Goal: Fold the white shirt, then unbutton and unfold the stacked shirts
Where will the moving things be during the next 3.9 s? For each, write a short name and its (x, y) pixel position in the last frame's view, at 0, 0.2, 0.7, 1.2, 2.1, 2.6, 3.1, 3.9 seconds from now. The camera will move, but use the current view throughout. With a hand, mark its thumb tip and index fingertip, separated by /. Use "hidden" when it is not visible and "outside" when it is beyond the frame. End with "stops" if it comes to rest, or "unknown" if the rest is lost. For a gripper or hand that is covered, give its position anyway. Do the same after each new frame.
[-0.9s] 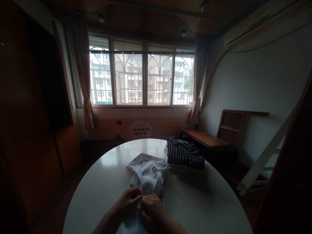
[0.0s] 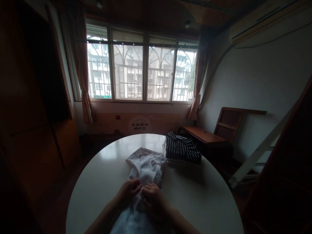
white shirt: (141, 186) (140, 195) (141, 200) (145, 204) (143, 212) stops
left hand: (142, 186)/(137, 192) (133, 170)/(131, 177) (106, 124)/(106, 130) (124, 159)/(125, 154) (136, 212)/(134, 216) (136, 212)/(140, 204) (137, 213)/(145, 205) (142, 209)/(142, 209)
right hand: (146, 201)/(142, 200) (156, 184)/(155, 187) (185, 137)/(184, 143) (171, 166)/(166, 157) (149, 204)/(149, 210) (148, 205)/(148, 211) (147, 202)/(148, 212) (151, 203)/(153, 211)

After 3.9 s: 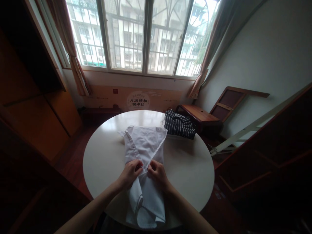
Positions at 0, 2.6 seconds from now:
white shirt: (145, 171) (148, 158)
left hand: (142, 169)/(143, 169) (123, 148)/(124, 137)
right hand: (149, 166)/(151, 170) (179, 148)/(181, 139)

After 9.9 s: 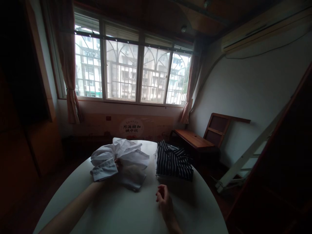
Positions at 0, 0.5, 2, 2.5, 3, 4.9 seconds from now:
white shirt: hidden (124, 162) (115, 160) stops
black striped shirt: (174, 161) (174, 161) (176, 135) (141, 194) (136, 210) (145, 224)
right hand: (158, 192)/(158, 188) (158, 191)/(158, 188) (180, 132)/(178, 129) (153, 141)/(152, 135) (148, 199)/(149, 192) (201, 193)/(201, 189)

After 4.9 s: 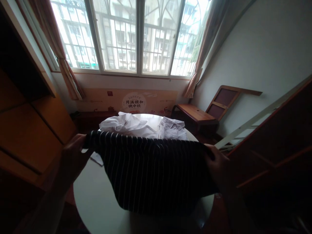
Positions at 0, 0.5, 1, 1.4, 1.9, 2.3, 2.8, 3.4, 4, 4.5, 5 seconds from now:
black striped shirt: (154, 170) (154, 180) (154, 176) (147, 162) (150, 165) (151, 165) (149, 163) (149, 169) stops
left hand: (98, 146)/(94, 141) (114, 170)/(115, 167) unknown
right hand: (200, 152)/(200, 149) (184, 180)/(188, 186) (180, 194)/(177, 191) (189, 156)/(189, 156) (149, 181)/(154, 187) (146, 185)/(153, 193) (160, 163)/(159, 164) (155, 169)/(154, 163) (155, 161)/(157, 163) (152, 169)/(151, 171) (150, 161)/(150, 162)

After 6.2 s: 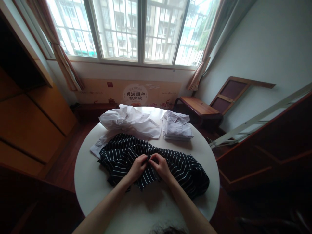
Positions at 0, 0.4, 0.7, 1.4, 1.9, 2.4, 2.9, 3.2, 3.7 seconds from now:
left hand: (148, 161)/(148, 164) (150, 161)/(150, 157) (150, 160)/(150, 159) (149, 161)/(150, 159) (149, 161)/(152, 161) (149, 161)/(151, 160) (150, 162)/(150, 162) (149, 162)/(149, 162) (140, 159)/(142, 159)
right hand: (150, 160)/(151, 160) (153, 158)/(153, 159) (154, 159)/(152, 160) (151, 159)/(152, 157) (150, 161)/(152, 158) (150, 160)/(149, 157) (151, 158)/(152, 159) (151, 159)/(152, 159) (161, 158)/(159, 161)

